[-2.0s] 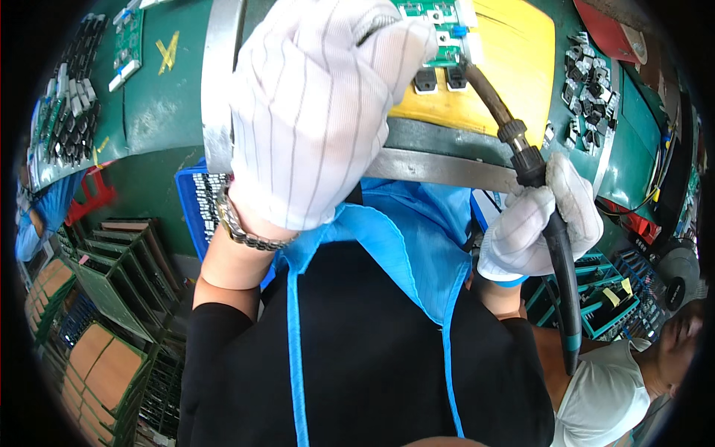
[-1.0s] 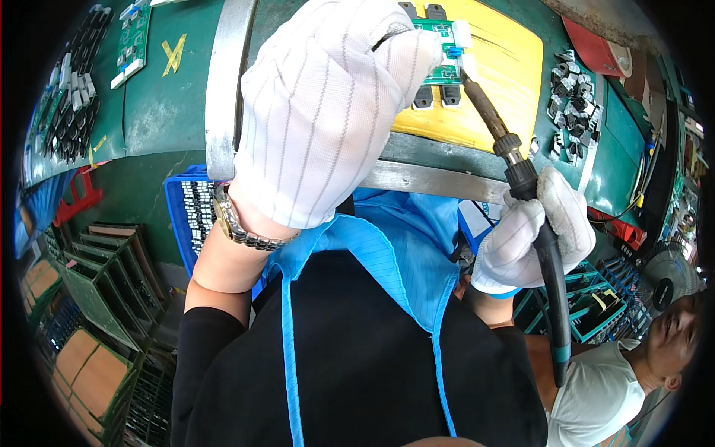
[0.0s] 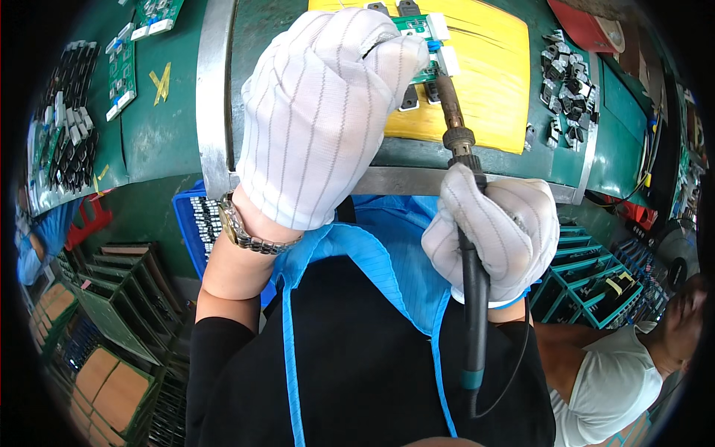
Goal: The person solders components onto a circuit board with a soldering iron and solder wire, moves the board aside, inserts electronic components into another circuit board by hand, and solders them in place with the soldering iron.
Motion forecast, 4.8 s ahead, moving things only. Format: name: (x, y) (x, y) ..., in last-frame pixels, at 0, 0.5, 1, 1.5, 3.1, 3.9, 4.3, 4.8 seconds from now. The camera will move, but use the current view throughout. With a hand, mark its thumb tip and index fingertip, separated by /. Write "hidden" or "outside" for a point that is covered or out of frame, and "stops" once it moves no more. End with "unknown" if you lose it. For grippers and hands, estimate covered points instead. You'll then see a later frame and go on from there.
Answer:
soldering iron: (468, 196) (464, 194) (506, 197) (545, 169) (644, 117) stops
green circuit board with eight transistors: (402, 54) (400, 54) (394, 54) (381, 59) (380, 57) (340, 1) (334, 8) (307, 4)
thin solder wire: (380, 45) (379, 44) hidden hidden hidden outside hidden hidden
left hand: (359, 75)/(415, 51) (363, 68)/(409, 42) (342, 52)/(387, 32) (309, 72)/(352, 46) (261, 102)/(218, 45) (225, 25)/(273, 10) (199, 29)/outside (194, 45)/(276, 33)
right hand: (458, 187)/(445, 179) (456, 195)/(440, 177) (493, 221)/(497, 198) (537, 164)/(552, 153) (646, 117)/(641, 102) (634, 158)/(628, 122) (372, 421)/(351, 422) (405, 333)/(359, 353)

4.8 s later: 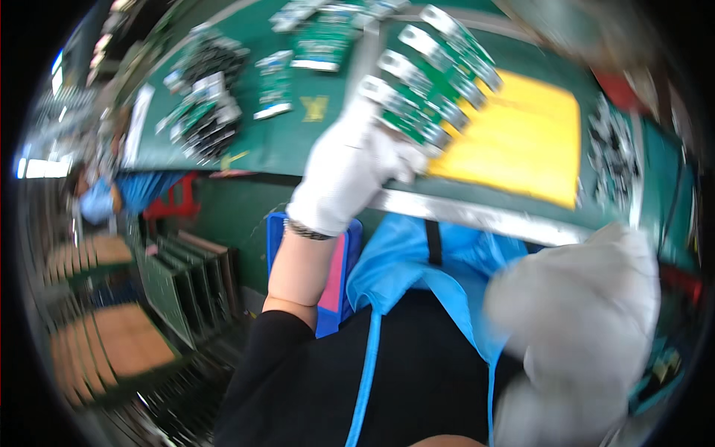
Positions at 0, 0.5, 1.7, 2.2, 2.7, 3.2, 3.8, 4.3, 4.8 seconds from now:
green circuit board with eight transistors: (430, 80) (166, 78) (265, 132) (257, 121) (257, 121) (257, 121) (257, 121) (246, 111) (241, 97)
stack of assembled circuit boards: (204, 120) (204, 120) (204, 120) (204, 120) (204, 104) (206, 106) (193, 122) stops
left hand: (359, 88)/(408, 96) (156, 111)/(147, 89) (278, 153)/(249, 149) (251, 104)/(168, 141) (233, 126)/(175, 125) (235, 111)/(172, 124) (229, 147)/(164, 145) (245, 136)/(234, 132) (258, 118)/(246, 111)
right hand: (472, 285)/(445, 268) (541, 192)/(525, 164) (535, 173)/(521, 150) (537, 166)/(524, 146) (543, 148)/(533, 123) (537, 166)/(527, 145) (536, 168)/(523, 147) (534, 168)/(523, 147) (529, 172)/(518, 155)

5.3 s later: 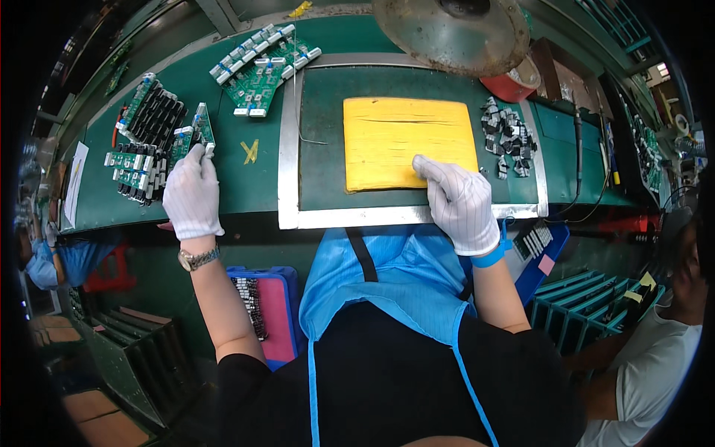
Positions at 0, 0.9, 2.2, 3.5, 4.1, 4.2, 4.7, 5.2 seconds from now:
soldering iron: (578, 123) (578, 123) (578, 123) (578, 123) (592, 132) (593, 132) (564, 145) (517, 145)
green circuit board with eight transistors: (182, 145) (186, 160) stops
green circuit board with white connectors: (203, 129) (223, 149) (417, 188) (405, 154) stops
left hand: (206, 154)/(199, 149) (222, 181)/(218, 159) (423, 195)/(417, 148) (419, 139)/(418, 116) (420, 140)/(422, 111) (422, 141)/(422, 110) (424, 146)/(426, 117) (420, 136)/(401, 87)
right hand: (435, 177)/(421, 163) (446, 175)/(431, 162) (446, 186)/(458, 133) (593, 158)/(570, 141) (601, 144)/(594, 142) (604, 142)/(598, 145) (589, 177)/(577, 151) (525, 154)/(526, 137)

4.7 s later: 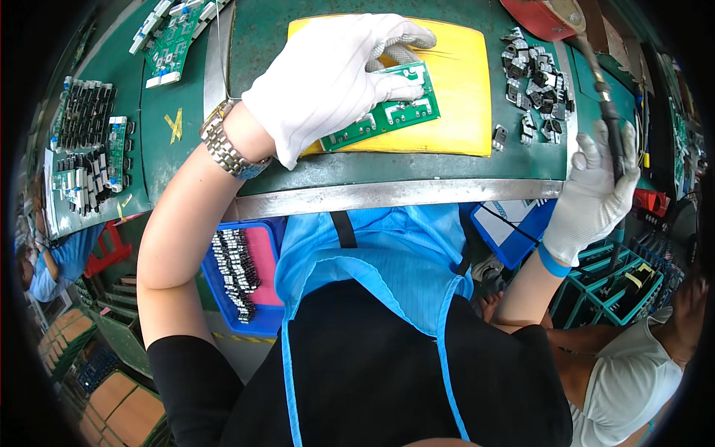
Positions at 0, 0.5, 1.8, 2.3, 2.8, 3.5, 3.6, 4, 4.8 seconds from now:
soldering iron: (610, 117) (553, 104) (463, 78) (504, 68) (525, 122) (521, 126) (521, 126) (520, 125) (531, 129)
thin solder wire: (223, 61) (223, 61) hidden (384, 69) (392, 69) (391, 69) (394, 58) (393, 60) (368, 35)
left hand: (413, 90)/(418, 45) (407, 76)/(375, 1) (394, 62)/(402, 44) (407, 69)/(408, 43) (394, 79)/(406, 53) (387, 71)/(401, 49) (386, 69)/(401, 49) (383, 64)/(399, 47) (366, 28)/(387, 18)
right hand: (636, 174)/(623, 129) (567, 122)/(568, 96) (421, 107)/(447, 54) (529, 112)/(539, 60) (530, 125)/(559, 108) (548, 137)/(541, 123) (548, 138)/(540, 124) (545, 138)/(534, 122) (556, 131)/(550, 119)

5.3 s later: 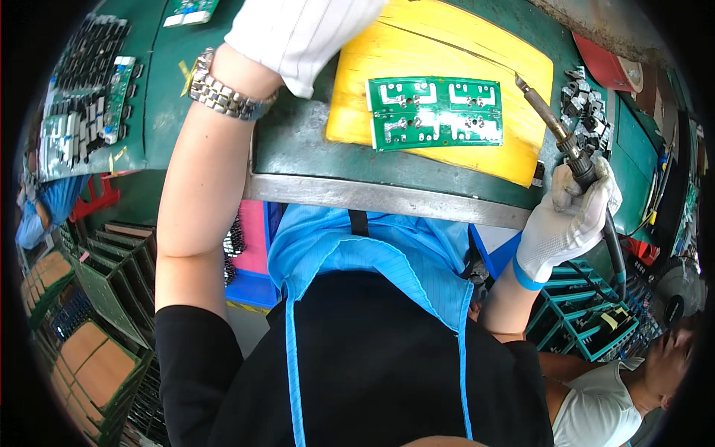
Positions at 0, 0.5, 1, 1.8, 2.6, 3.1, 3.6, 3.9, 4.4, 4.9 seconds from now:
soldering iron: (582, 170) (589, 170) (668, 204) (653, 157) stops
green circuit board with white connectors: (436, 113) (438, 110) (454, 51) (330, 87) (339, 103) (428, 103) (432, 109) stops
thin solder wire: (419, 35) outside stops
yellow pad: (441, 89) (441, 89) (441, 89) (454, 81) outside (566, 49) stops
black transistor with metal tab: hidden hidden hidden hidden hidden hidden hidden (567, 157) (519, 156) (474, 73)
left hand: outside (404, 119)/(399, 60) (383, 77)/(391, 50) (282, 104)/(293, 99) (276, 117)/(285, 101) (417, 161)/(420, 113) (537, 165)/(543, 156) (520, 117)/(551, 114) (386, 38)/(395, 20) (357, 66)/(385, 43)
right hand: (591, 175)/(591, 158) (607, 172)/(603, 153) (669, 231)/(670, 206) (489, 144)/(556, 57) unknown

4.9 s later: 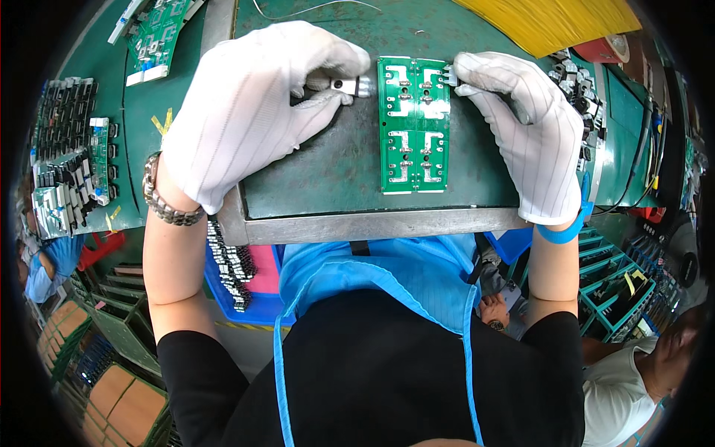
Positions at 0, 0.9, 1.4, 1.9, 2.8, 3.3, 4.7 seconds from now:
black transistor with metal tab: (351, 86) (377, 79) (368, 75) stops
black transistor with metal tab: hidden hidden hidden hidden (282, 143) (295, 122) (364, 102)
black transistor with metal tab: hidden hidden hidden (559, 148) (450, 108) stops
left hand: (329, 90)/(353, 61) (343, 85)/(372, 63) (341, 89)/(364, 56) (536, 138)/(551, 115) (279, 144)/(280, 87) (248, 114)/(267, 71) (346, 93)/(359, 80)
right hand: (474, 93)/(471, 64) (476, 99)/(470, 76) (515, 106)/(521, 76) (553, 155)/(569, 141) (461, 121)/(462, 90) (468, 125)/(464, 96) (488, 117)/(485, 94)

